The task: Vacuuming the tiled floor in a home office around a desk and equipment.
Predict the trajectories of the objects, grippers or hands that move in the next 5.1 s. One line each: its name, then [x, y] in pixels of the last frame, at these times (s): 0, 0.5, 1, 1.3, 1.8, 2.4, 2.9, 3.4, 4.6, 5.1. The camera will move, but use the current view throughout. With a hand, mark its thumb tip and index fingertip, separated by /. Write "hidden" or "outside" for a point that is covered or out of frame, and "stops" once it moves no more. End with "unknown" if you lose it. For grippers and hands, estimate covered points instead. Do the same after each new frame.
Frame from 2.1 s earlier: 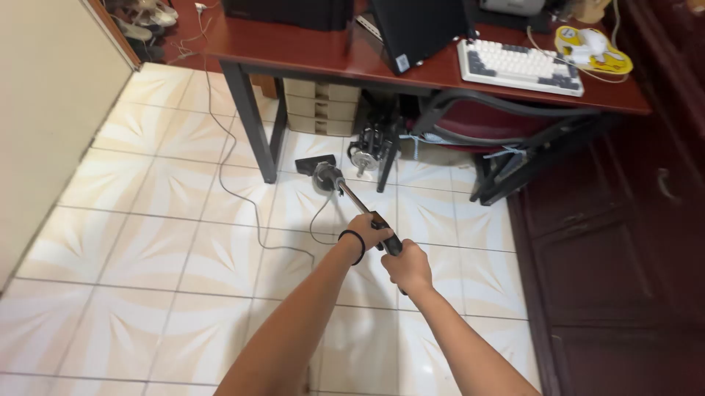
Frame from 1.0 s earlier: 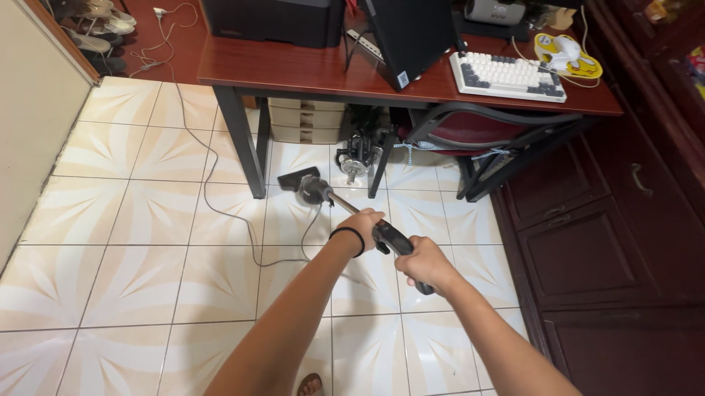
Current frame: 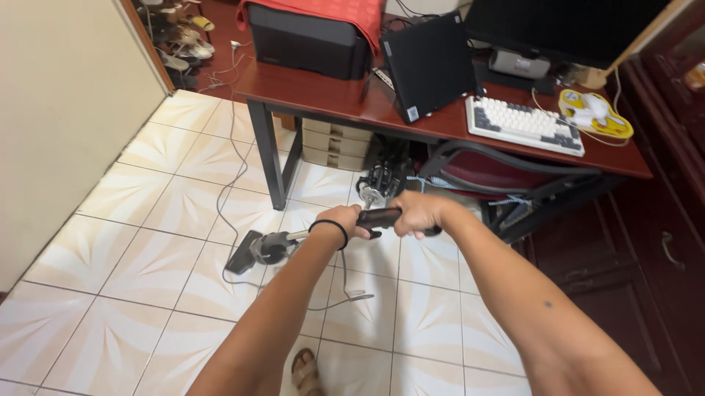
grey stick vacuum cleaner: [295, 236] [247, 214] [226, 200] [205, 214] [249, 135] [249, 144] [228, 219] [224, 263] stops
grey vacuum power cord: [229, 280] [203, 188] [176, 161] [165, 159] [144, 181] [149, 184] [153, 185] [171, 189] [283, 227] [297, 229]
left hand: [369, 238]/[355, 220] [304, 154]/[287, 147] [277, 121]/[258, 121] [256, 107]/[237, 110] [225, 113]/[211, 117] [225, 124]/[215, 126] [225, 126]/[205, 125] [255, 139]/[253, 144] [340, 181]/[344, 175] [358, 192]/[360, 188]
right hand: [399, 233]/[396, 228] [336, 129]/[335, 99] [276, 91]/[276, 99] [251, 72]/[253, 83] [213, 70]/[214, 82] [213, 99]/[218, 94] [219, 114]/[222, 102] [237, 121]/[240, 116] [353, 178]/[359, 180] [384, 190]/[391, 186]

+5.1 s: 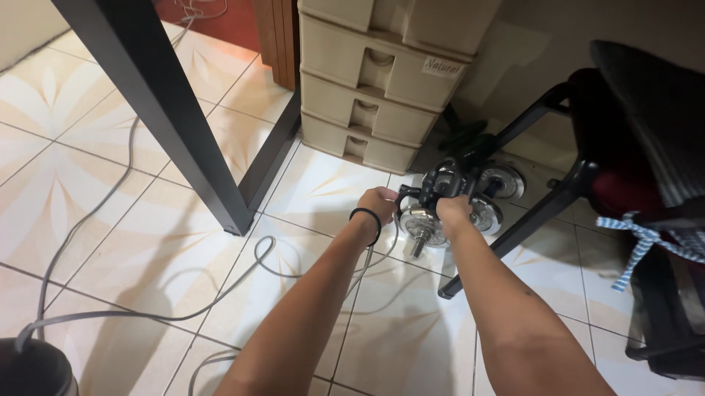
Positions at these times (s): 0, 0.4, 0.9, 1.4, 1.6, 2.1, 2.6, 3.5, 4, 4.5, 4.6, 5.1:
grey vacuum power cord: [248, 275] [251, 266] [240, 273] [224, 282] [215, 287] [202, 286] [247, 273] [250, 272] [223, 274] [217, 269] [217, 262] [223, 239]
black curved push-up bar: [430, 194] [402, 206] [363, 224] [350, 229] [329, 222] [277, 200] stops
black curved push-up bar: [460, 181] [460, 181] [460, 181] [460, 181] [460, 181] [460, 181] [460, 181] [384, 186] [326, 175] [321, 165] [324, 162] [350, 175]
chrome dumbbell with blue grip: [432, 209] [432, 209] [432, 209] [432, 209] [432, 209] [432, 209] [439, 203] [393, 202] [331, 185] [317, 176] [319, 172] [343, 186]
left hand: [394, 206]/[397, 198] [392, 216]/[400, 210] [368, 227]/[376, 220] [332, 233]/[324, 237] [302, 227]/[307, 225] [266, 228]/[275, 218] [388, 225]/[394, 216] [370, 219]/[372, 210] [305, 206]/[308, 198] [293, 199]/[297, 191] [312, 195]/[316, 191] [407, 221]/[418, 221]
right hand: [445, 207]/[457, 199] [418, 216]/[445, 199] [384, 235]/[392, 227] [337, 226]/[350, 226] [323, 226]/[335, 216] [284, 205]/[292, 185] [432, 227]/[443, 207] [381, 226]/[382, 217] [324, 212]/[327, 199] [305, 196]/[309, 187] [308, 199]/[312, 181] [443, 213]/[467, 215]

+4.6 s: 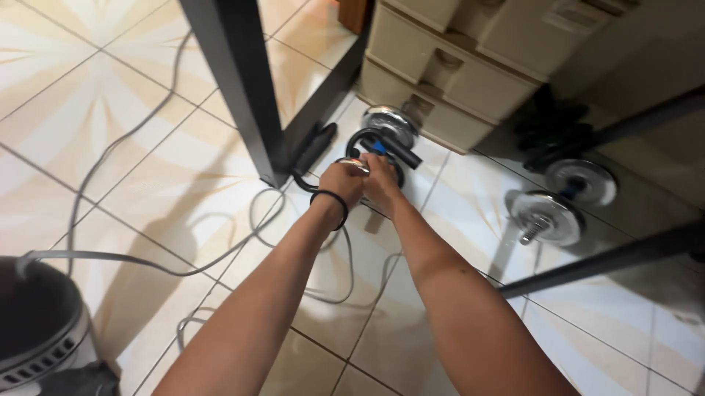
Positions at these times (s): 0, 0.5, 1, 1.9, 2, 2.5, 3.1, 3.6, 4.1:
grey vacuum power cord: [249, 235] [255, 216] [276, 237] [313, 243] [311, 240] [303, 235] [291, 245] [287, 241] [290, 239]
black curved push-up bar: [386, 143] [408, 159] stops
chrome dumbbell with blue grip: [376, 152] [394, 171] stops
chrome dumbbell with blue grip: [565, 197] [565, 197] [565, 197] [562, 201] [559, 203] [531, 219] [460, 193] stops
left hand: [363, 178]/[368, 173] [473, 232]/[486, 234] [481, 241]/[493, 240] [497, 221]/[503, 213] [493, 223]/[502, 214] [482, 229]/[484, 223] [443, 218]/[444, 208] [444, 215]/[447, 207] [444, 218]/[443, 202]
right hand: [355, 178]/[362, 158] [507, 220]/[535, 228] [529, 245]/[527, 243] [530, 211]/[562, 198] [532, 211]/[556, 203] [508, 238]/[513, 221] [439, 220]/[433, 207] [439, 222]/[446, 206] [441, 212]/[466, 189]

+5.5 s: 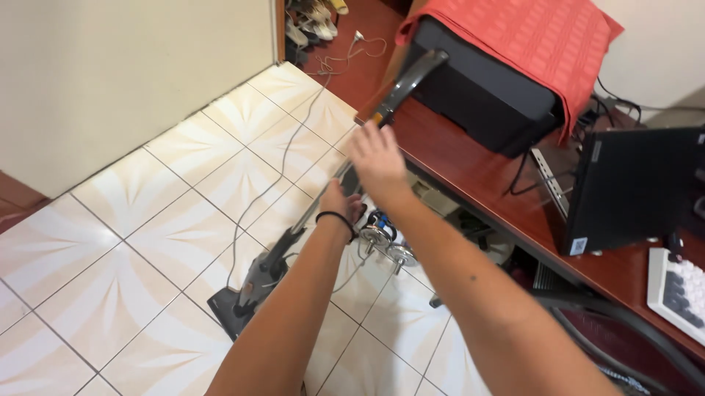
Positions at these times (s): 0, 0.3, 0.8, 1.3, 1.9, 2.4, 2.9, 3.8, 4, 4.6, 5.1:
grey stick vacuum cleaner: [303, 220] [310, 223] [303, 249] [324, 312] outside outside outside outside outside outside outside
grey vacuum power cord: [237, 228] [237, 228] [237, 228] [244, 247] [294, 328] outside outside outside outside outside outside
left hand: [334, 180]/[343, 187] [347, 177]/[355, 189] [353, 186]/[364, 194] [404, 239]/[411, 255] outside outside outside outside outside outside outside
right hand: [358, 161]/[351, 141] [385, 129]/[383, 118] [372, 172]/[373, 167] [449, 296]/[456, 265] outside outside outside outside outside outside outside

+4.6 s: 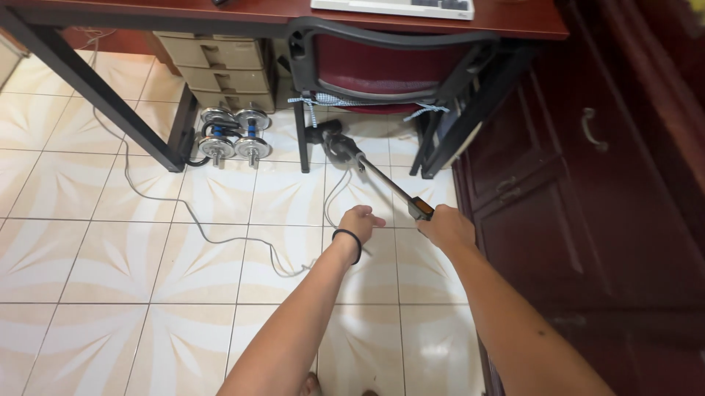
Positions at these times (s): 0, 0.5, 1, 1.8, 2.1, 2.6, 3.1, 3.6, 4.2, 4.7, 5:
grey stick vacuum cleaner: [366, 165] [319, 142] [325, 138] [337, 152] [343, 167] [372, 169] [366, 153] [372, 141] [371, 189] [364, 226] [366, 268]
grey vacuum power cord: [270, 246] [249, 219] [249, 216] [261, 224] [265, 235] [273, 239] [275, 226] [272, 228] [245, 254] [217, 283] [238, 328]
left hand: [369, 219]/[370, 208] [316, 197]/[315, 190] [322, 195]/[324, 186] [351, 202]/[345, 200] [394, 212]/[389, 226] [405, 228]/[402, 232] [386, 212]/[386, 217] [349, 208]/[348, 201] [363, 264]/[358, 266] [389, 286]/[381, 294] [389, 327]/[382, 320]
right hand: [417, 225]/[434, 227] [344, 203]/[353, 199] [354, 197]/[366, 196] [378, 218]/[385, 219] [382, 228]/[386, 235] [394, 235]/[397, 243] [380, 215]/[379, 222] [379, 188]/[385, 196] [394, 257]/[400, 266] [388, 296]/[395, 309] [393, 349]/[399, 362]

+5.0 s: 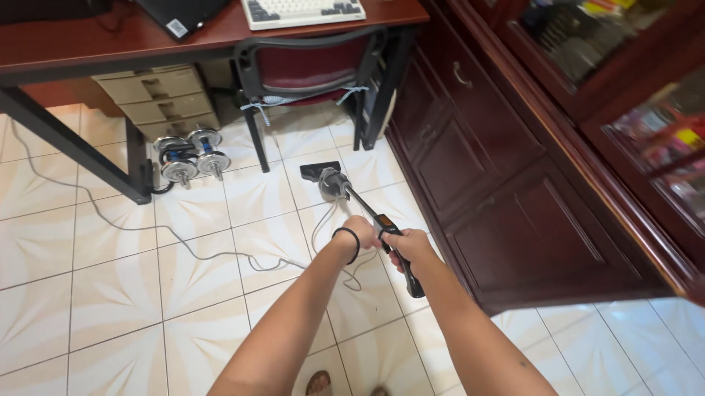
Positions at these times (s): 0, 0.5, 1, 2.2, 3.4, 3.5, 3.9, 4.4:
grey stick vacuum cleaner: [352, 192] [405, 229] [440, 245] [467, 251] [542, 368] [534, 362] [538, 376] outside
grey vacuum power cord: [275, 264] [286, 271] [299, 302] [320, 304] outside outside outside outside
left hand: [378, 240]/[372, 240] [384, 245]/[389, 246] [398, 271]/[405, 273] [425, 282]/[430, 286] outside outside outside outside
right hand: [385, 236]/[391, 244] [436, 283]/[440, 289] [466, 300]/[471, 301] [505, 313]/[513, 299] outside outside outside outside

